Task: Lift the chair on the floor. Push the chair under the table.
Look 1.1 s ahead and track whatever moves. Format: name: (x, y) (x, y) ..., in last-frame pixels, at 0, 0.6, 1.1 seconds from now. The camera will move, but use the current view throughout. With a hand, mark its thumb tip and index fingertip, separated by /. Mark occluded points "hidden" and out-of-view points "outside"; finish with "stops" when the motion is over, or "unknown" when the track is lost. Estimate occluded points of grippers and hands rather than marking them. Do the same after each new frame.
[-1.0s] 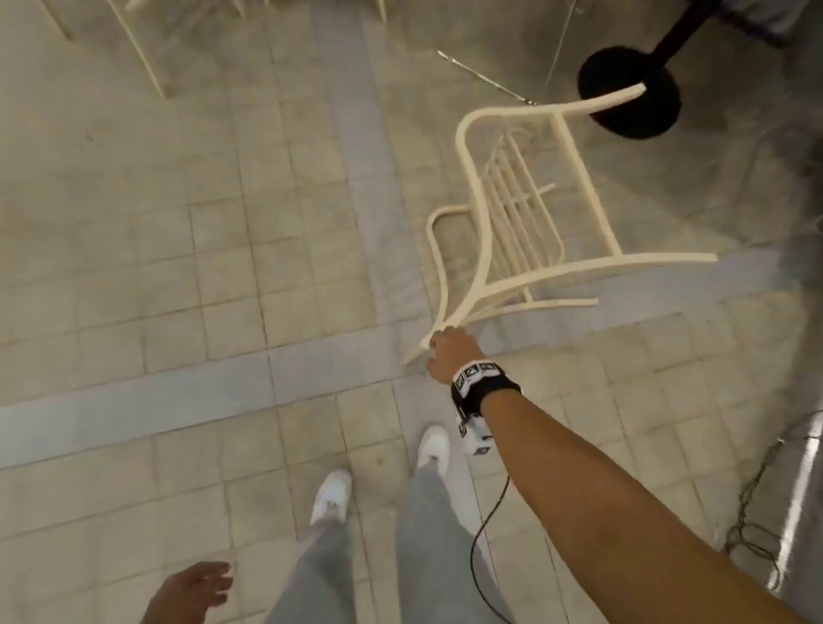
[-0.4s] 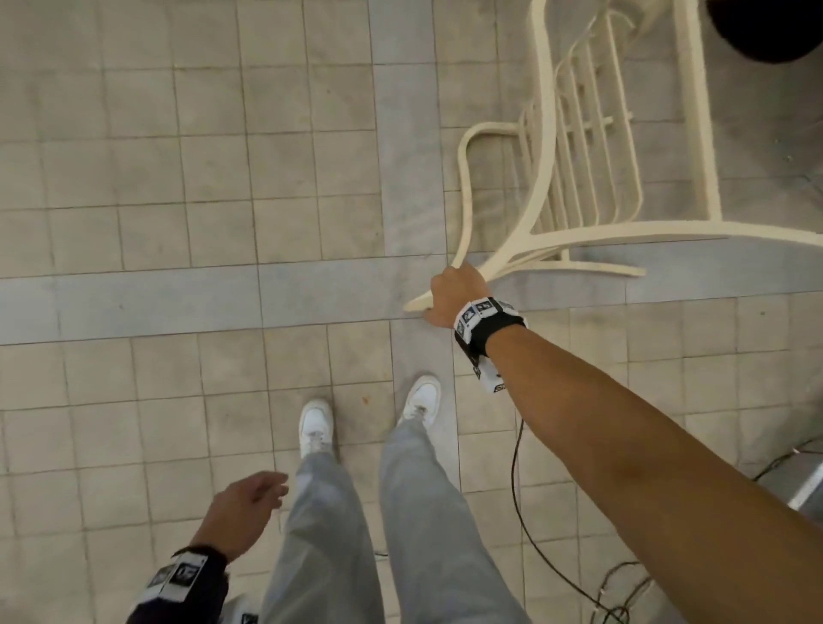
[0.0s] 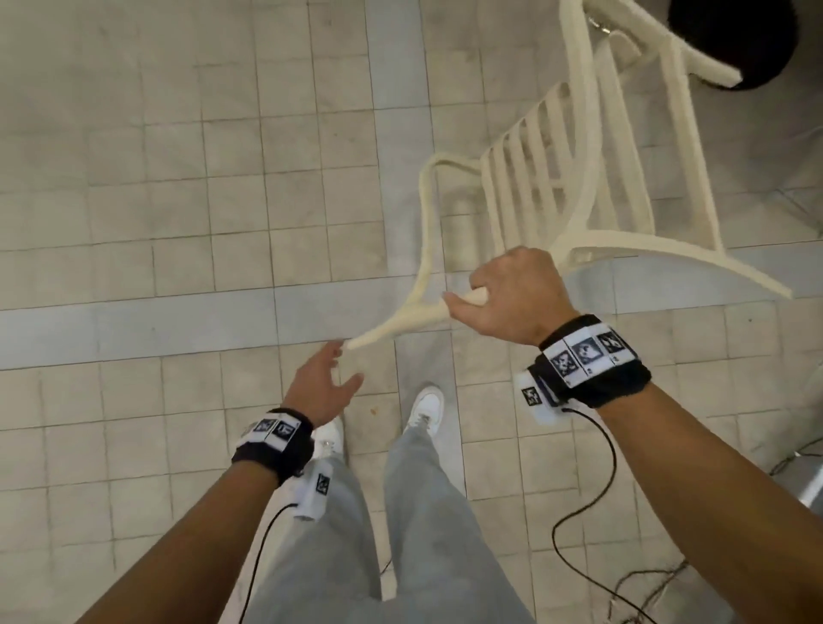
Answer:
cream slatted armchair: (553, 187) (579, 264) (604, 344)
left hand: (362, 375)/(344, 345) (359, 339)/(378, 323) (466, 359)/(458, 348)
right hand: (447, 293)/(487, 308) (578, 383)/(613, 411) (671, 526)/(692, 528)

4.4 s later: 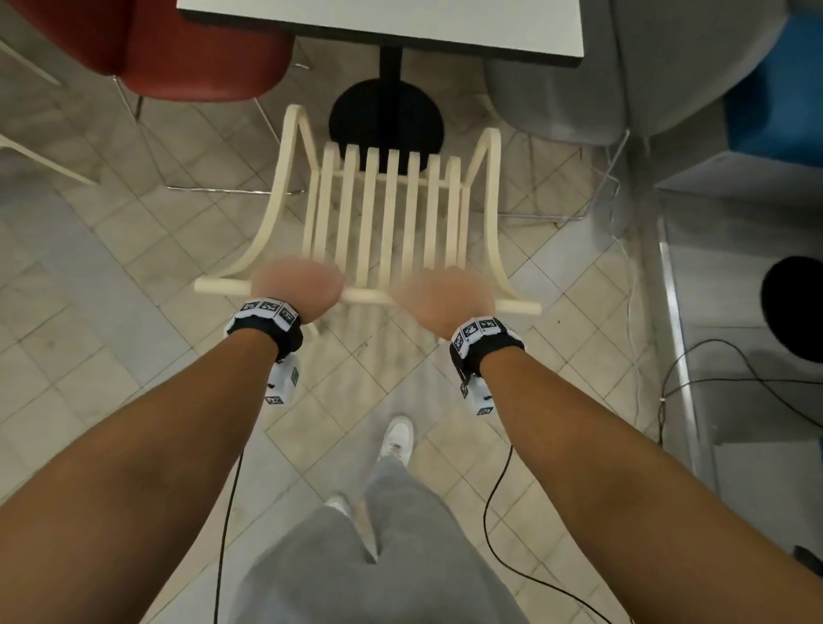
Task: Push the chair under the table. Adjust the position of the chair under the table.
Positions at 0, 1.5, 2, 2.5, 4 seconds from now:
cream slatted armchair: (379, 225) (366, 92) (370, 91) (372, 100) (376, 113)
left hand: (338, 272)/(316, 302) (235, 235)/(236, 230) (301, 132)/(286, 151) (303, 159)/(275, 174) (314, 182)/(298, 179)
right hand: (395, 285)/(427, 296) (379, 143)/(414, 161) (450, 166)/(470, 169) (448, 180)/(466, 187) (450, 190)/(474, 194)

